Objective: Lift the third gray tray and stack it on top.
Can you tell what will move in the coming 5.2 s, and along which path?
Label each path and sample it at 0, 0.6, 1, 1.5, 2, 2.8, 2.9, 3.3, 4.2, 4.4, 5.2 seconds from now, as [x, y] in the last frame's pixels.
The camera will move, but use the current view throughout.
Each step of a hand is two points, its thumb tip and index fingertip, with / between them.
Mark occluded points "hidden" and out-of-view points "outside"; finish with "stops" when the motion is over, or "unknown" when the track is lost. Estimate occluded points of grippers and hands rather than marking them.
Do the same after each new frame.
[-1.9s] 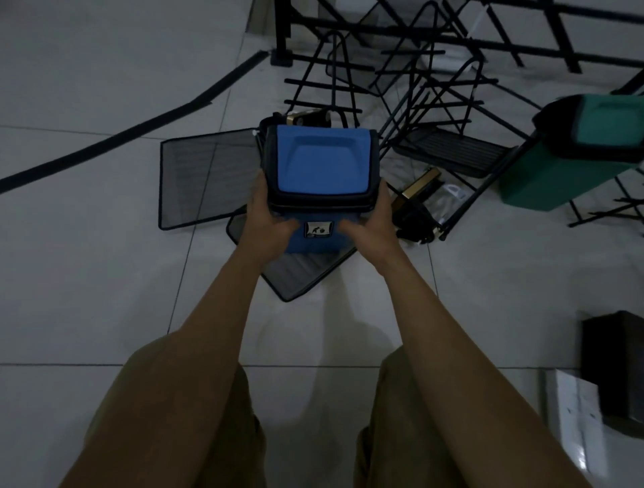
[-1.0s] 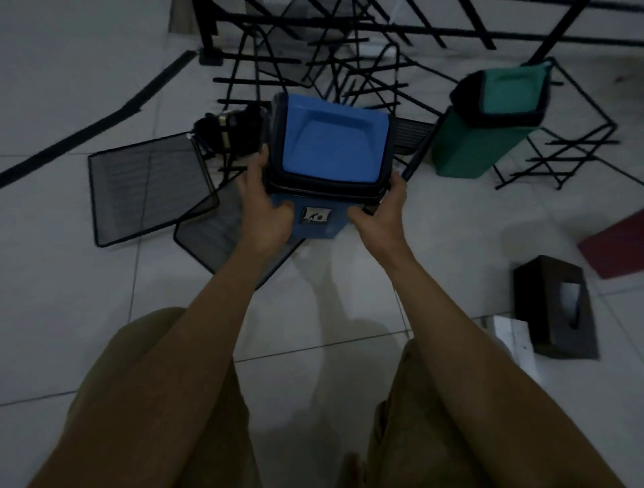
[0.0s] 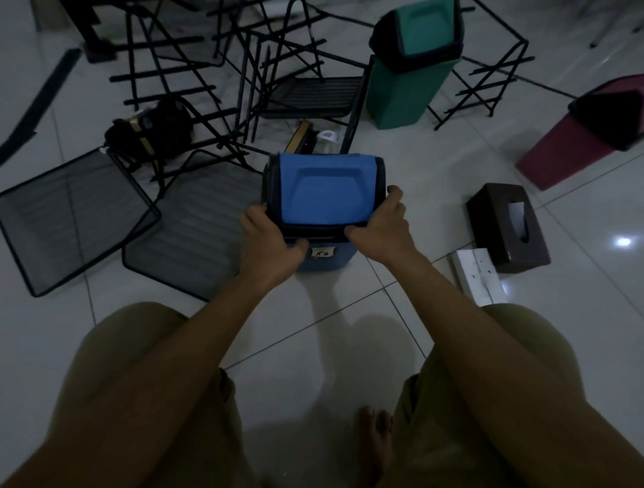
blue swing-lid trash bin: [324, 209] [348, 206] [374, 207] [378, 197] stops
gray mesh tray: [196, 225] [196, 225] [196, 225] [196, 225] [207, 234] [214, 242] [214, 244] [218, 251] [214, 241] [197, 239] hidden
left hand: [307, 239]/[277, 212] [328, 220]/[298, 185] [323, 226]/[321, 195] [247, 298]/[223, 274] [257, 331]/[258, 310] [249, 344]/[252, 306] [249, 344]/[260, 308] [234, 310]/[238, 299] [179, 271]/[163, 268] [232, 292]/[204, 250] unknown
right hand: [345, 229]/[380, 189] [360, 213]/[400, 154] [374, 185]/[404, 147] [249, 251]/[250, 250] [254, 283]/[255, 274] [247, 295]/[243, 271] [250, 296]/[245, 272] [265, 300]/[263, 284] [264, 264]/[242, 244] [246, 264]/[224, 244] unknown

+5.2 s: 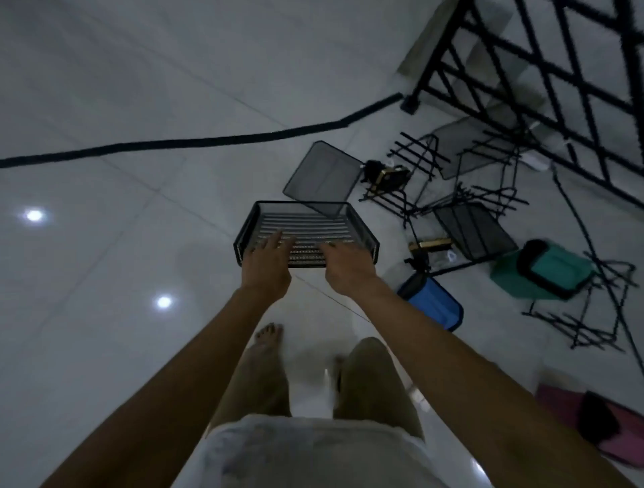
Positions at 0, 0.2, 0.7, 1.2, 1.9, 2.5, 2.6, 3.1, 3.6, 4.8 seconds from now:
gray mesh tray: [306, 234] [265, 273] outside outside outside outside outside outside outside outside
left hand: [281, 265]/[291, 231] [246, 312]/[243, 271] outside outside outside outside outside outside outside outside
right hand: [329, 263]/[319, 240] [299, 291]/[279, 270] outside outside outside outside outside outside outside outside

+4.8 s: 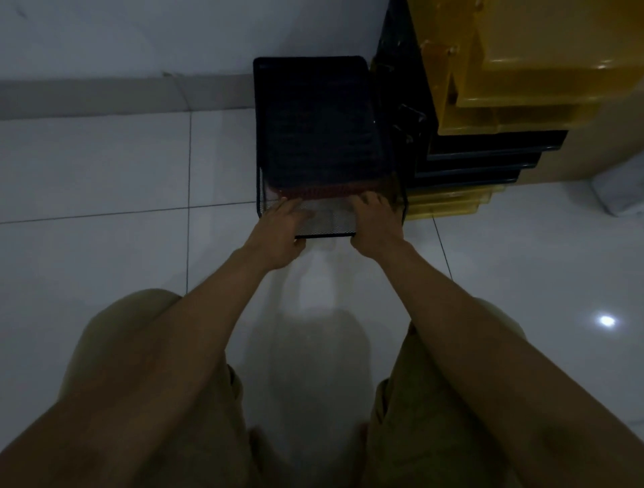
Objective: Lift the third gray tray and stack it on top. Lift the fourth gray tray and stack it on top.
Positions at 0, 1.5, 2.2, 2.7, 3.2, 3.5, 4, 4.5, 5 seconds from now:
gray mesh tray: [326, 156] [322, 126] [319, 123] [327, 115] stops
left hand: [300, 240]/[308, 212] [295, 211]/[304, 192] [296, 199]/[306, 188] [304, 211]/[308, 184] unknown
right hand: [358, 236]/[351, 200] [317, 222]/[341, 172] [319, 200]/[340, 165] [308, 210]/[326, 172] [356, 40]/[343, 30] unknown

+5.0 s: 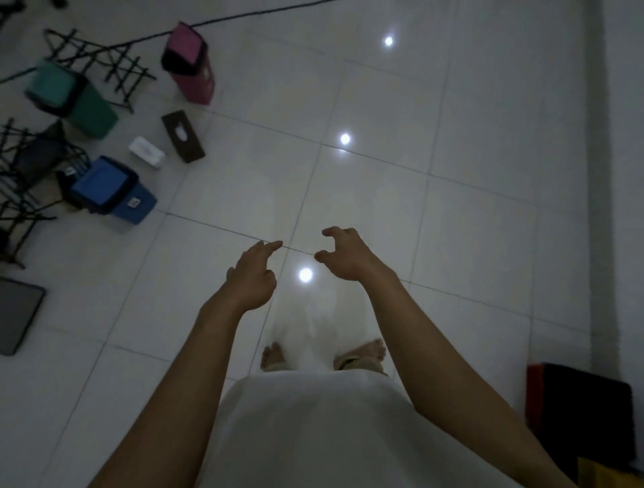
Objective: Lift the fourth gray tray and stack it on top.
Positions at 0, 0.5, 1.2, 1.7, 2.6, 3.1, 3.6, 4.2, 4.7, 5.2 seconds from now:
gray mesh tray: [15, 314] [15, 314] [15, 314] [15, 314] [15, 314] [1, 312] [18, 311] [24, 298] [41, 297] [43, 292]
left hand: [264, 272]/[277, 239] [142, 259]/[144, 227] outside outside [34, 337]/[27, 327] [39, 334]/[31, 328] [39, 334]/[38, 323] [45, 319]/[42, 317] [38, 321]/[36, 318] [41, 320]/[32, 314]
right hand: [315, 254]/[325, 231] [190, 228]/[200, 205] [13, 234]/[21, 213] outside [49, 320]/[42, 312] [57, 305]/[47, 298] [55, 310]/[52, 310] [49, 306]/[33, 310] [82, 296]/[58, 295] [69, 283]/[51, 284]

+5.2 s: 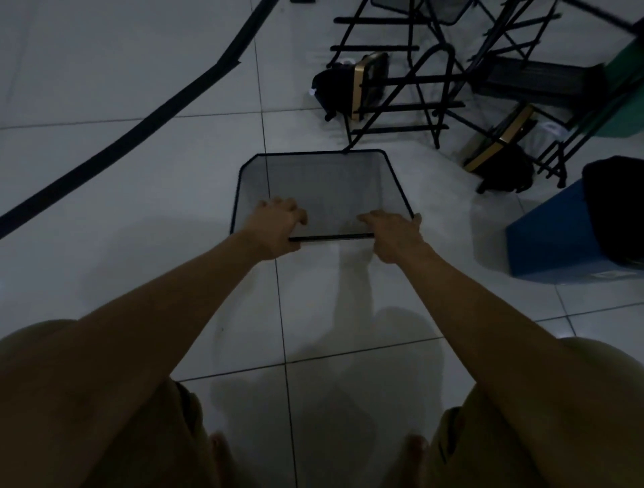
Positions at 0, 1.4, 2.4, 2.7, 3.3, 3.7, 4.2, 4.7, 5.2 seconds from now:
gray mesh tray: [321, 195] [377, 198] hidden hidden hidden hidden hidden hidden hidden
left hand: [297, 242]/[301, 220] [353, 226]/[349, 227] unknown
right hand: [379, 245]/[360, 214] [360, 243]/[359, 204] unknown

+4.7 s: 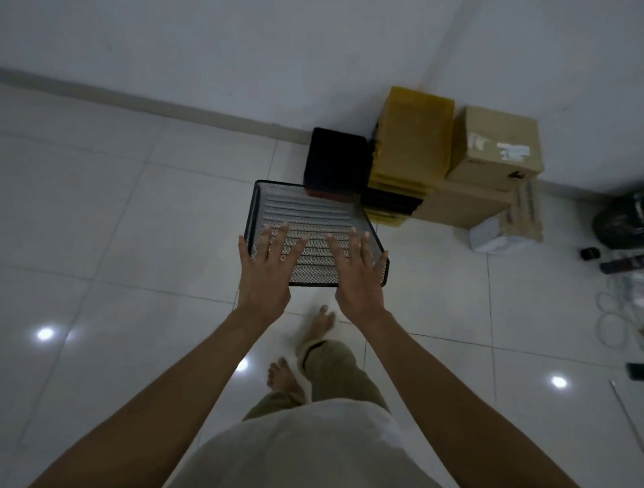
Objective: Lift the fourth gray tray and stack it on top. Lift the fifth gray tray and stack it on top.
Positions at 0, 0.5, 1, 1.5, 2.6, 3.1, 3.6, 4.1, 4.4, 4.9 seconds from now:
gray mesh tray: [313, 234] [319, 172] [324, 165] [331, 171] [334, 167] [334, 166] [334, 164] [338, 159] stops
left hand: [274, 285]/[298, 237] [281, 212]/[304, 171] [298, 191]/[315, 165] [308, 192]/[319, 177] [322, 196]/[324, 180] [322, 195]/[323, 181] [320, 191]/[321, 182] [319, 194]/[321, 186] [316, 177]/[317, 167] [319, 163]/[316, 147]
right hand: [356, 279]/[334, 229] [350, 213]/[337, 169] [344, 195]/[336, 167] [341, 197]/[337, 177] [338, 200]/[339, 181] [335, 196]/[341, 179] [333, 195]/[340, 177] [333, 200]/[335, 195] [337, 199]/[341, 188] [346, 182]/[350, 167]

